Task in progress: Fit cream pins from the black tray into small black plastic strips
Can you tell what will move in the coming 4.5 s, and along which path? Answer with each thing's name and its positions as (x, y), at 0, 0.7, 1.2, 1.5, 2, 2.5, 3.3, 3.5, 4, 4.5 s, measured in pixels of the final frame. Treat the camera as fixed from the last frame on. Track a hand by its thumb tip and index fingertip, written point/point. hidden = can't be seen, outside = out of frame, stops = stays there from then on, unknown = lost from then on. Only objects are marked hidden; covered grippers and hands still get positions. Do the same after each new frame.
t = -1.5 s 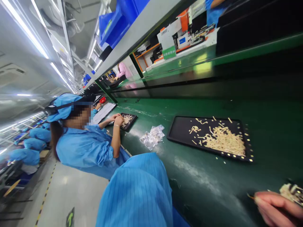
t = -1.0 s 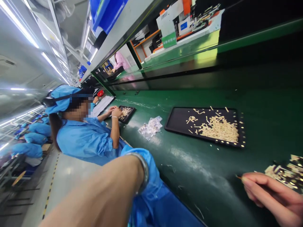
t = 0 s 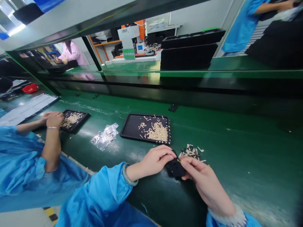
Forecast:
small black plastic plate: (174, 166) (182, 168) (174, 158) (175, 159) (165, 157) stops
small cream and gold pin strip: (179, 160) (189, 160) (186, 162) (185, 163) (171, 169) (167, 169) (168, 169) (169, 169) (171, 166) (175, 166)
left hand: (174, 158)/(177, 159) (174, 166)/(183, 163) (173, 155)/(179, 154) (170, 162)/(182, 157) (168, 154)/(170, 148) (167, 155)/(168, 148) (169, 155)/(169, 149) (168, 150)/(167, 149) (167, 148)/(166, 150) (167, 150)/(164, 149)
right hand: (181, 161)/(180, 165) (191, 159)/(188, 158) (188, 163)/(185, 164) (188, 164)/(186, 166) (173, 169)/(174, 179) (169, 167)/(170, 177) (169, 169)/(171, 178) (171, 168)/(171, 175) (174, 168)/(173, 173) (177, 166)/(176, 171)

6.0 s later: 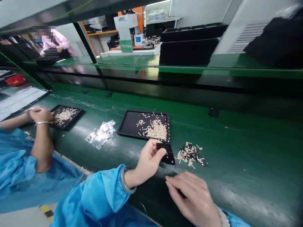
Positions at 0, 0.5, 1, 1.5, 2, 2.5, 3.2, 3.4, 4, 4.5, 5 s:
small black plastic plate: (167, 154) (173, 162) (172, 165) (172, 165) (172, 166) (173, 157) (225, 109) stops
left hand: (165, 149)/(162, 147) (170, 151)/(171, 148) (171, 158)/(173, 161) (170, 159)/(174, 163) (170, 160)/(175, 166) (167, 157)/(179, 155) (170, 160)/(175, 161) (175, 166)/(174, 164) (188, 154)/(186, 154) (187, 151)/(186, 153) (183, 155)/(185, 156)
right hand: (174, 181)/(169, 182) (181, 170)/(175, 166) (180, 164)/(179, 169) (178, 167)/(181, 174) (176, 167)/(179, 174) (185, 160)/(181, 161) (213, 145)/(210, 142) (213, 151)/(210, 148) (201, 154)/(197, 151) (198, 155)/(193, 152) (194, 157)/(190, 156)

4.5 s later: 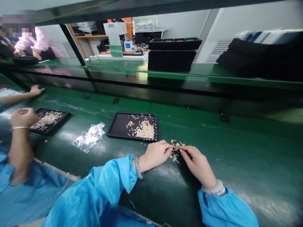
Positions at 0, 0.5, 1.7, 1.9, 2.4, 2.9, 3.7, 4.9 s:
small cream and gold pin strip: (176, 147) (175, 150) (166, 154) (167, 153) (166, 152) (163, 152) (153, 128) (150, 129)
left hand: (172, 148)/(172, 150) (168, 152)/(170, 152) (167, 152)/(166, 146) (168, 154)/(167, 154) (164, 154)/(166, 155) (161, 154)/(164, 154) (141, 135)/(143, 136) (140, 133)/(140, 136)
right hand: (181, 150)/(177, 149) (178, 152)/(175, 152) (168, 153)/(167, 159) (167, 152)/(166, 160) (167, 154)/(166, 156) (166, 155)/(165, 154) (154, 130)/(154, 131) (154, 131)/(151, 130)

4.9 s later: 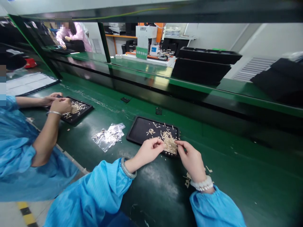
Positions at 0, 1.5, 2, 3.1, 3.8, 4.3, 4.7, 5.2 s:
small black plastic plate: (125, 100) (125, 100) (125, 100) (125, 100) (125, 100) (152, 97) (263, 194) hidden
small cream and gold pin strip: (174, 142) (168, 148) (168, 149) (169, 149) (177, 164) (184, 176) (208, 183) (189, 183)
left hand: (165, 145)/(164, 148) (167, 148)/(170, 149) (167, 150)/(169, 152) (167, 148)/(167, 151) (150, 115)/(152, 116) (146, 99)/(147, 99) (186, 171)/(198, 173) (182, 159)/(182, 154)
right hand: (180, 145)/(174, 142) (171, 150)/(168, 149) stops

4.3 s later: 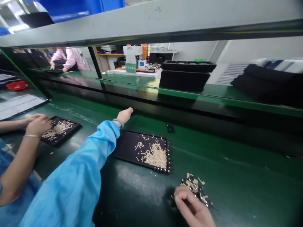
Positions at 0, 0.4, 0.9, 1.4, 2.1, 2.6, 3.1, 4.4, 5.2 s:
small black plastic plate: (133, 113) (196, 217) (169, 197) (170, 203) (171, 201) (169, 199) (167, 197) (165, 196) (181, 202)
small cream and gold pin strip: (173, 197) (193, 203) (176, 205) (168, 205) (169, 205) (172, 203) (173, 204) (173, 205) hidden
left hand: (134, 113)/(135, 112) (171, 192)/(183, 193) (167, 177)/(167, 171) (169, 184)/(170, 176) (170, 184)/(169, 179) (167, 179)/(166, 182) (165, 179)/(164, 183) (163, 185)/(165, 187) (175, 190)/(177, 182)
right hand: (178, 196)/(179, 206) (195, 201)/(189, 197) (179, 204)/(180, 216) (171, 204)/(170, 213) (171, 205)/(170, 213) (174, 205)/(172, 210) (176, 205)/(173, 212) (174, 215)/(171, 214) (187, 207)/(183, 205)

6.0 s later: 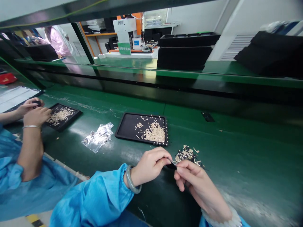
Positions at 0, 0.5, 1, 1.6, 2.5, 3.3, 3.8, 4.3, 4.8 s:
small black plastic plate: (171, 165) (173, 166) (174, 160) (193, 114) stops
small cream and gold pin strip: hidden hidden hidden hidden (177, 164) (178, 160) (169, 150) (156, 136) (156, 137)
left hand: (169, 158)/(176, 164) (169, 161)/(173, 165) (163, 157)/(173, 155) (164, 156)/(168, 156) (172, 160)/(170, 161) (176, 161)/(177, 161) (167, 151)/(168, 153) (154, 137)/(157, 141) (154, 140)/(157, 139)
right hand: (177, 166)/(177, 171) (175, 167)/(177, 172) (182, 168)/(179, 168) (183, 146)/(177, 144) (184, 169)/(177, 166) (180, 162)/(178, 164) (171, 152)/(169, 156) (159, 138)/(159, 139) (159, 141)/(156, 140)

